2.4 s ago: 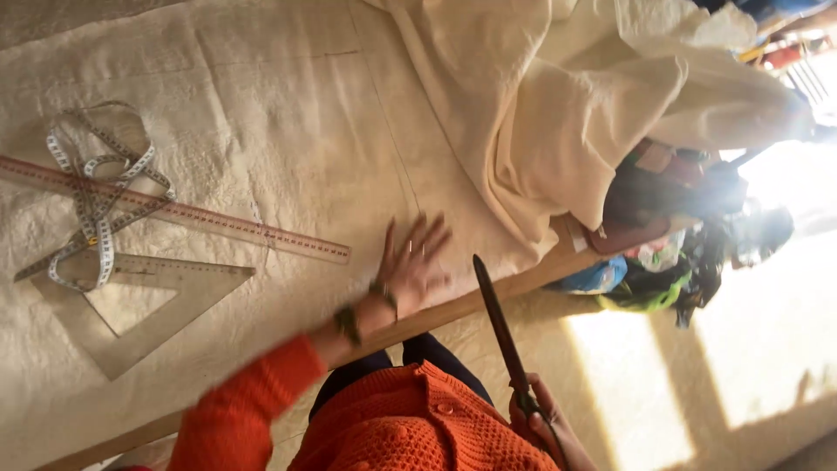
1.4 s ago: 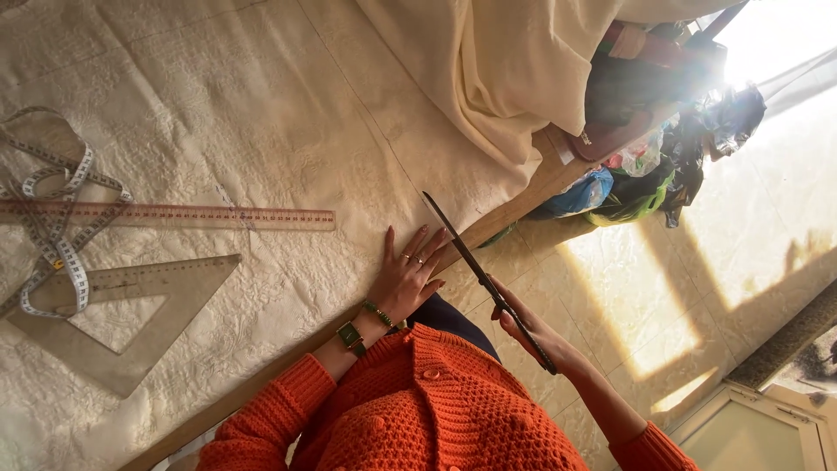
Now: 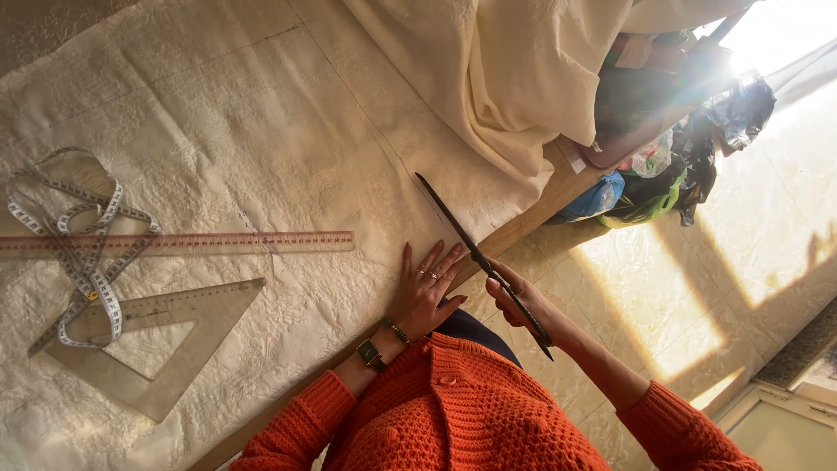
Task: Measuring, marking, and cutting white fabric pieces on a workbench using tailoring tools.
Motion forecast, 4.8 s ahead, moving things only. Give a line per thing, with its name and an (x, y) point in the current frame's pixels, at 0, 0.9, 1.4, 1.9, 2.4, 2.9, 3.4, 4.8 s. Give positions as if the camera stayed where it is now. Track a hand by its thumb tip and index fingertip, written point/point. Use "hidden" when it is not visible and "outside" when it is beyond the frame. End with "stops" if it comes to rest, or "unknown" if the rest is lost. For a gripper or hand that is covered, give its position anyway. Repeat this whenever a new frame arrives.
large tailor's scissors: (481, 260) (441, 204) (426, 179) (414, 162) (388, 130) (370, 109) (357, 88) (385, 29)
left hand: (469, 294)/(466, 257) (449, 288)/(450, 249) (437, 280)/(441, 243) (430, 278)/(441, 246) (431, 281)/(438, 251) (430, 280)/(439, 251) (429, 278)/(440, 249) (369, 113)/(338, 84)
right hand: (487, 280)/(477, 259) (438, 217)/(435, 208) (422, 185)/(420, 180) (414, 173)/(412, 181) (384, 138)/(381, 146) (363, 109)/(369, 113) (346, 87)/(358, 96) (375, 27)/(406, 59)

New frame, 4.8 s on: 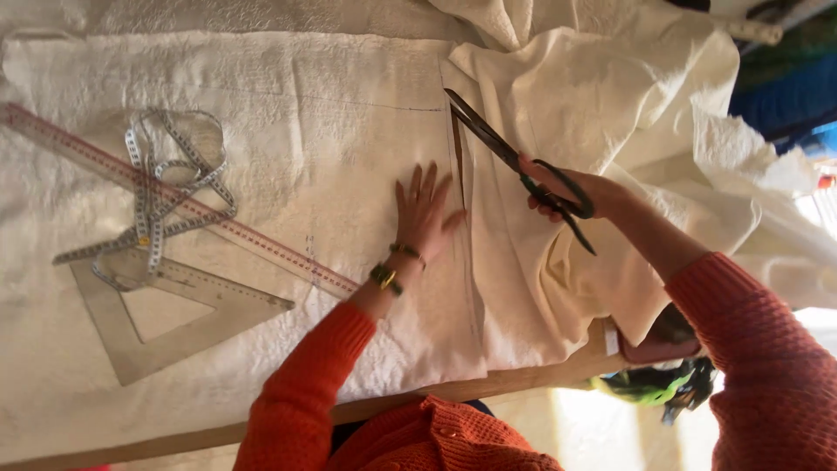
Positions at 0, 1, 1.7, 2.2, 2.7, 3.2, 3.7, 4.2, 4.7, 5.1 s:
large tailor's scissors: (518, 164) (543, 86) (522, 85) (508, 84) (489, 90) (458, 89) (421, 81) (383, 77) (342, 70) (316, 66)
left hand: (463, 210)/(450, 174) (452, 156)/(446, 125) (453, 154)/(445, 122) (454, 153)/(445, 121) (455, 153)/(446, 121) (454, 157)/(445, 123) (456, 158)/(444, 125) (460, 164)/(442, 126) stops
right hand: (514, 162)/(520, 190) (559, 90)/(542, 105) (541, 87)/(509, 94) (529, 82)/(498, 88) (505, 90)/(527, 98) (468, 88)/(454, 103) (430, 85)/(417, 89) (391, 81)/(382, 86) (353, 76)/(342, 84) (323, 71)/(352, 81)

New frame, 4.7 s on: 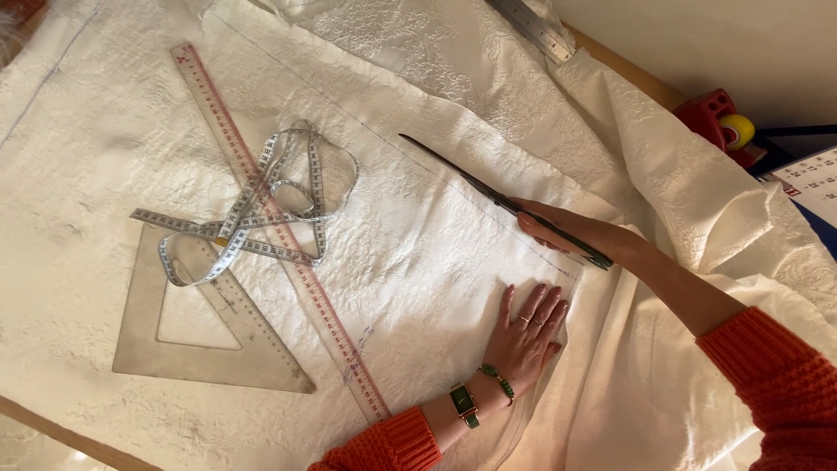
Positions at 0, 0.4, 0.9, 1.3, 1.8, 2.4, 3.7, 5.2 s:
large tailor's scissors: (506, 203) (485, 190) (455, 170) (436, 160) (434, 156) (431, 164) (380, 115) (262, 32)
left hand: (561, 346)/(567, 300) (559, 346)/(566, 300) (560, 347)/(566, 301) (560, 348)/(565, 303) (555, 348)/(561, 304) (233, 91)/(237, 61) (232, 14)/outside outside
right hand: (516, 222)/(495, 208) (490, 202)/(510, 221) (457, 178)/(471, 196) (433, 161)/(464, 178) (429, 163)/(444, 178) (437, 177)/(454, 194) (375, 125)/(380, 137) (260, 41)/(286, 70)

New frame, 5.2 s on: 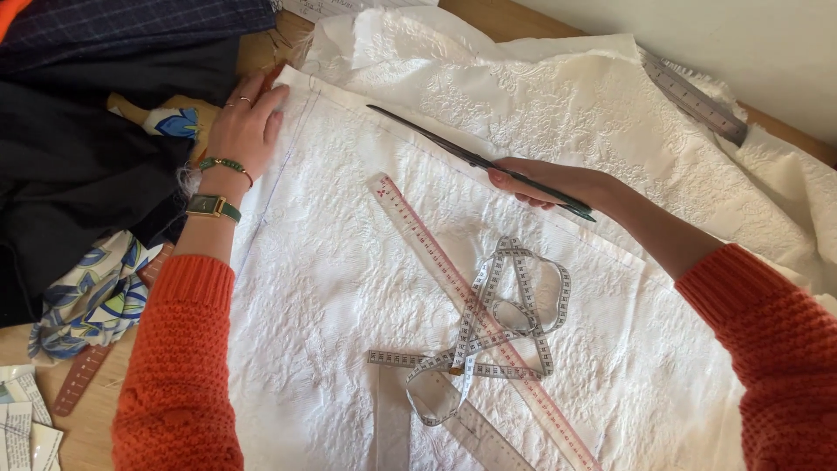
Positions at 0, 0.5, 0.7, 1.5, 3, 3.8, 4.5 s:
large tailor's scissors: (481, 162) (457, 152) (437, 141) (403, 128) hidden outside outside
left hand: (274, 112)/(286, 94) (236, 129)/(290, 93) (238, 124)/(293, 94) (246, 120)/(288, 92) outside outside (151, 470)/outside
right hand: (488, 175)/(499, 192) (457, 166)/(471, 182) (433, 149)/(458, 170) (392, 132)/(412, 153) unknown

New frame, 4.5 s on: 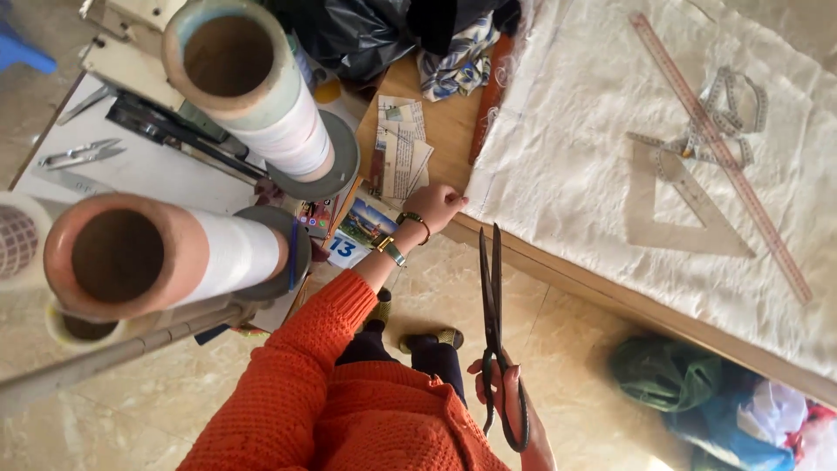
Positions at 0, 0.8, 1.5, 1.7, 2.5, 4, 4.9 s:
large tailor's scissors: (496, 340) (469, 316) (445, 259) (444, 259) (452, 245) (477, 200) (500, 169)
narrow frayed white fabric strip: hidden hidden hidden hidden (470, 181) (475, 164) (483, 152)
left hand: (469, 198)/(456, 215) (471, 200)/(463, 208) (464, 200)/(460, 204) (463, 201)/(460, 204) (462, 201)/(458, 203) (455, 200)/(453, 203) (465, 184)/(455, 182)
right hand: (516, 366)/(475, 364) (479, 339)/(452, 325) (439, 270)/(438, 262) (439, 270)/(439, 262) (446, 252)/(438, 245) (482, 189)/(455, 208) (510, 158)/(476, 177)

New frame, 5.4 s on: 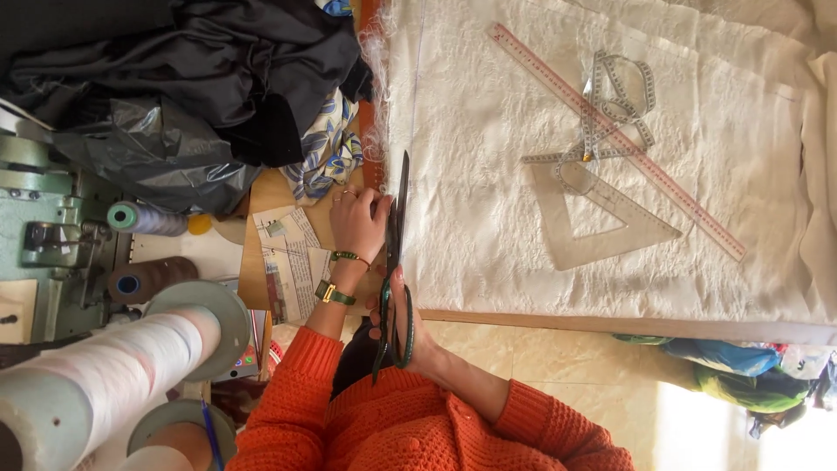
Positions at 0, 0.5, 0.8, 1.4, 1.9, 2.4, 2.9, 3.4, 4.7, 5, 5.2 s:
large tailor's scissors: (395, 264) (393, 251) (394, 246) (400, 218) (405, 189) (405, 158) (408, 118) (408, 97) (415, 45) (416, 40) (415, 37)
narrow frayed white fabric strip: (390, 196) (387, 198) (387, 193) (386, 181) (386, 167) (386, 158) (387, 143) (380, 144) (386, 113) stops
left hand: (390, 196)/(377, 202) (388, 199)/(381, 208) (385, 200)/(380, 209) (382, 202)/(377, 209) (380, 203)/(376, 208) (379, 203)/(373, 211) (377, 202)/(372, 208) (373, 203)/(369, 208) stops
right hand: (398, 264)/(374, 269) (393, 251)/(368, 266) (395, 244)/(375, 262) (402, 209)/(384, 230) (404, 178)/(386, 201) (408, 142)/(390, 169) (408, 108)/(393, 138) (409, 81)/(393, 113) (415, 27)/(400, 66) (417, 19)/(402, 60) (416, 17)/(403, 58)

